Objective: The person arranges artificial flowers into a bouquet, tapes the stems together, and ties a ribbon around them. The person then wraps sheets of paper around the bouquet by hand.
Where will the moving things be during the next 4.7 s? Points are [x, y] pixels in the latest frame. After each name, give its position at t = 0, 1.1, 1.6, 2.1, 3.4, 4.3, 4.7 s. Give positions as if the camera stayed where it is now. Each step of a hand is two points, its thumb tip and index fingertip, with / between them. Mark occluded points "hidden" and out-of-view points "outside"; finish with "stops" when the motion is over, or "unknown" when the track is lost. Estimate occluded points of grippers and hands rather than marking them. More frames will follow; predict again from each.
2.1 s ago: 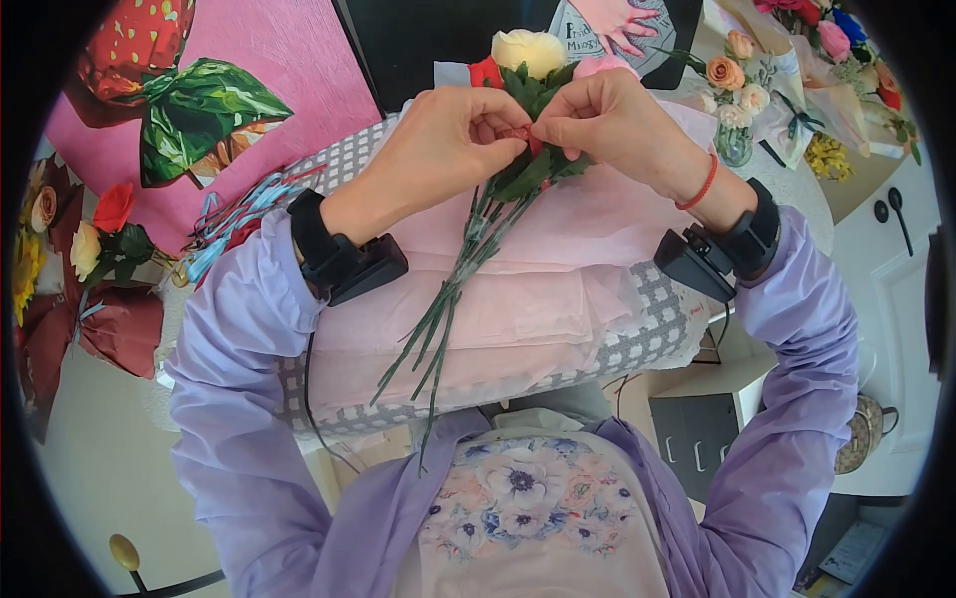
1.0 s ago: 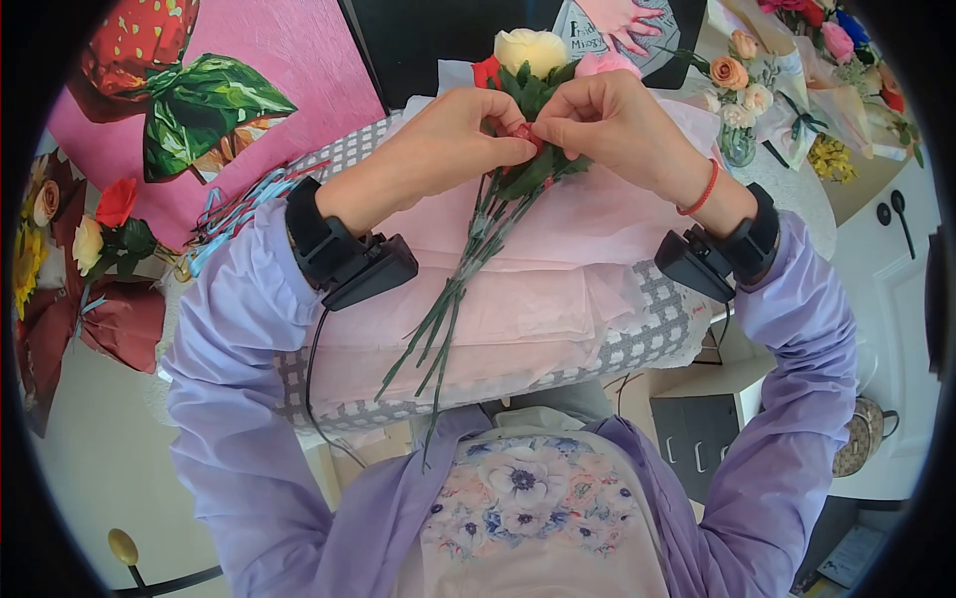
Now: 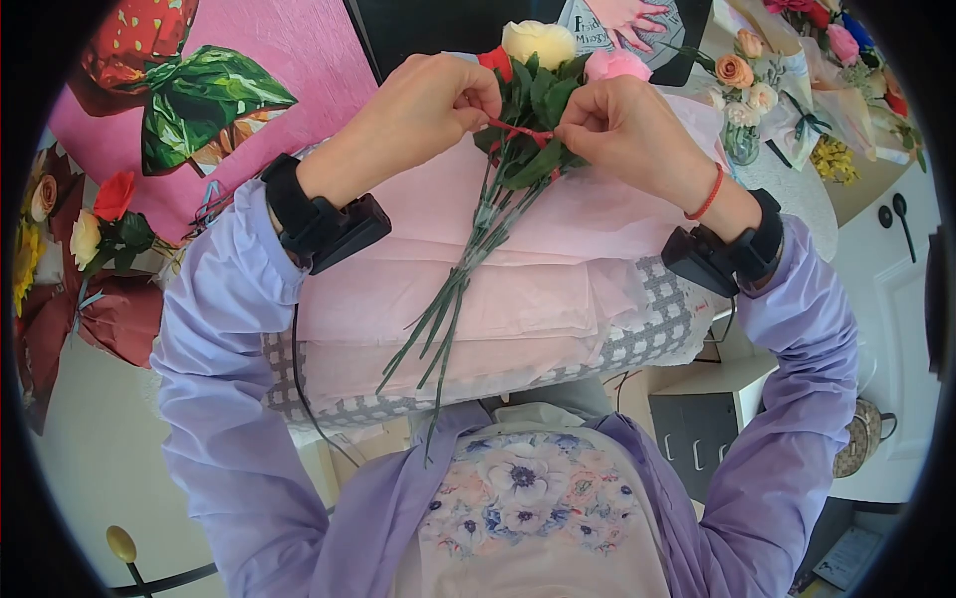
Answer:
bouquet of multicolored artificial roses: [527, 126] [546, 124] [548, 121] [542, 123] [526, 126] stops
red ribbon: [526, 133] [540, 141] [543, 147] [546, 144] [533, 144] [529, 134] [529, 132]
left hand: [480, 116]/[486, 111] [518, 114]/[515, 122] [542, 112]/[534, 123] [548, 123]/[539, 122] [532, 138]/[518, 134] [522, 140]/[526, 162] [529, 145]/[529, 172]
right hand: [572, 134]/[577, 140] [586, 142]/[596, 147] [565, 124]/[583, 138] [558, 117]/[579, 131] [563, 127]/[581, 128] [528, 95]/[547, 97] [526, 94]/[546, 99]

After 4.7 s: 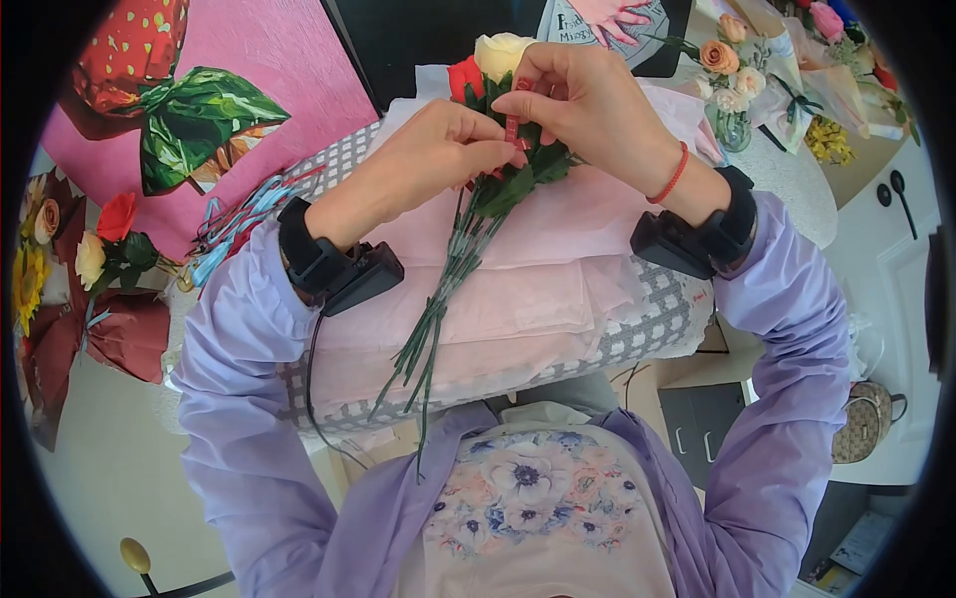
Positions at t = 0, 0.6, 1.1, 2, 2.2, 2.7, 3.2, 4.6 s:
red ribbon: [512, 133] [503, 121] [501, 128] [498, 144] [500, 155] [504, 160] [498, 149] [491, 156]
left hand: [513, 146]/[515, 173] [501, 133]/[507, 163] [502, 138]/[499, 126] [495, 133]/[497, 134] [495, 145]/[497, 138] [493, 155]/[491, 152] [508, 157]/[501, 133] [444, 154]/[450, 147]
right hand: [506, 96]/[528, 100] [527, 147]/[538, 148] [516, 150]/[526, 145] [521, 147]/[526, 145] stops

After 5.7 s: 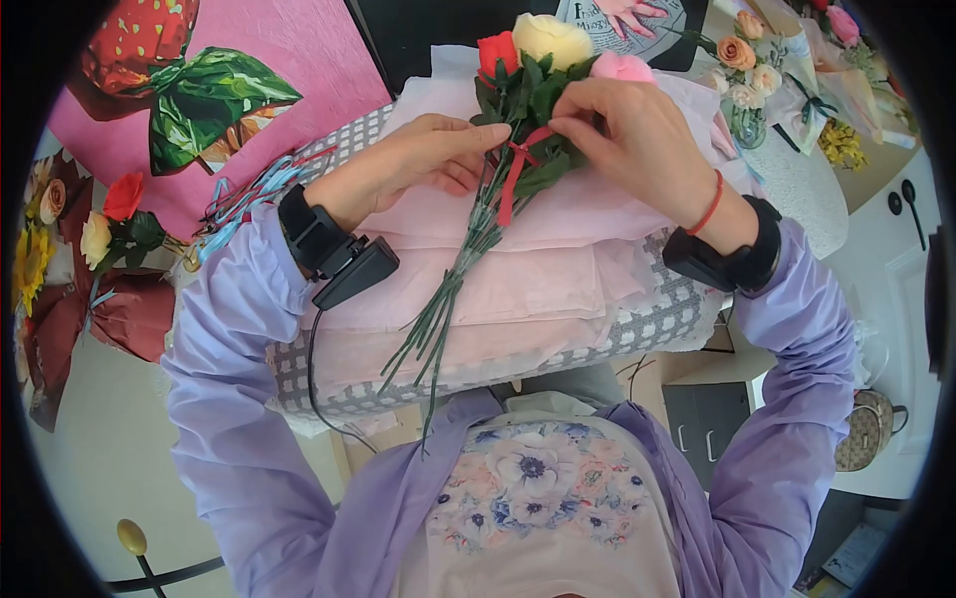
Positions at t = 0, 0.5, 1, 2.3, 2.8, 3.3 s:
bouquet of multicolored artificial roses: [529, 120] [525, 119] [558, 67] [700, 132] [719, 108] [734, 96]
red ribbon: [520, 152] [519, 150] [536, 109] hidden hidden hidden
left hand: [504, 136]/[495, 158] [517, 146]/[507, 158] [528, 109]/[535, 119] [622, 153]/[641, 100] unknown
right hand: [568, 125]/[571, 123] [553, 102]/[557, 85] [626, 150]/[641, 136] [703, 146]/[706, 102] [705, 106]/[703, 60] [672, 66]/[667, 18]

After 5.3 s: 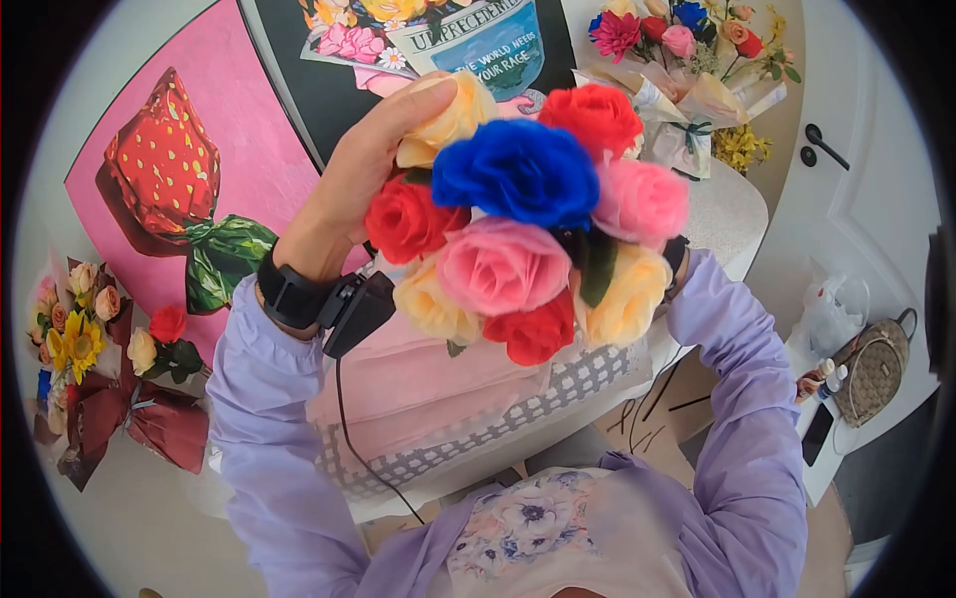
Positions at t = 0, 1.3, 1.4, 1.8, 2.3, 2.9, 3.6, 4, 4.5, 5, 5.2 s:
bouquet of multicolored artificial roses: [523, 218] [516, 208] [522, 209] [518, 201] [517, 222] [514, 212] [533, 181] [487, 194] [439, 246] [437, 248] [475, 255]
left hand: [443, 80]/[489, 108] [475, 260]/[443, 92] [487, 246]/[446, 96] [472, 229]/[452, 106] [440, 264]/[499, 169] [434, 211]/[435, 201] [402, 229]/[392, 162] [480, 225]/[479, 179] [406, 261]/[400, 224] [427, 274]/[421, 245] [404, 264]/[398, 239]
right hand: [586, 209]/[542, 204] [595, 223]/[557, 207] [593, 227]/[555, 208] [537, 186]/[501, 167] [592, 211]/[559, 189] unknown

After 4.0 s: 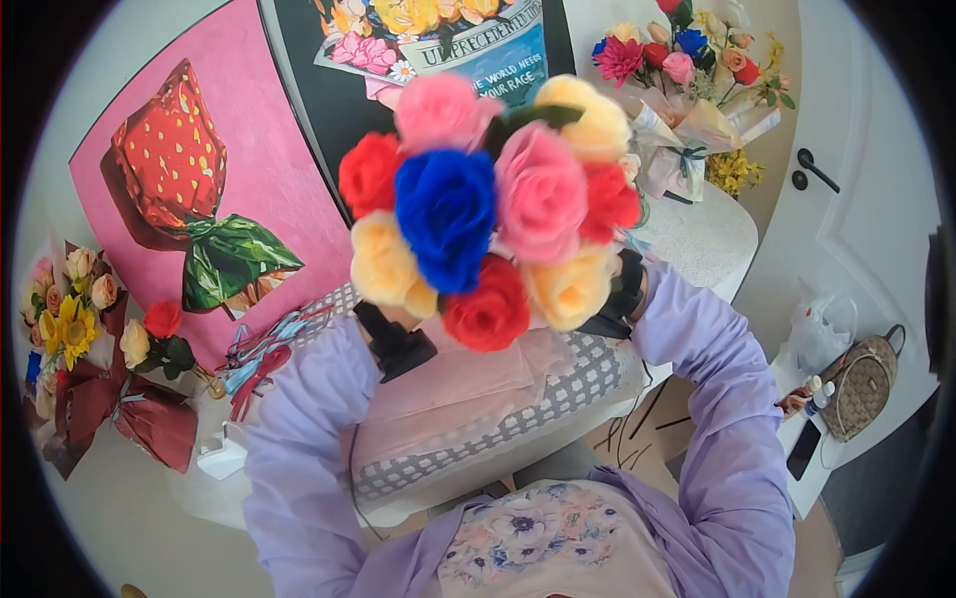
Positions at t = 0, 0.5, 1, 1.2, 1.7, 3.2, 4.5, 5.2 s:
bouquet of multicolored artificial roses: [493, 209] [444, 257] [442, 259] [478, 267] [419, 162] [463, 237] hidden [554, 111]
left hand: [483, 239]/[484, 194] [409, 271]/[405, 234] [429, 285]/[424, 256] [407, 274]/[402, 249] [441, 257]/[444, 236] unknown
right hand: [526, 238]/[509, 198] [510, 228]/[492, 193] [511, 228]/[496, 202] [513, 223]/[503, 198] [486, 189]/[474, 151] [522, 276]/[513, 222] [574, 255]/[610, 157] [530, 196]/[528, 167]

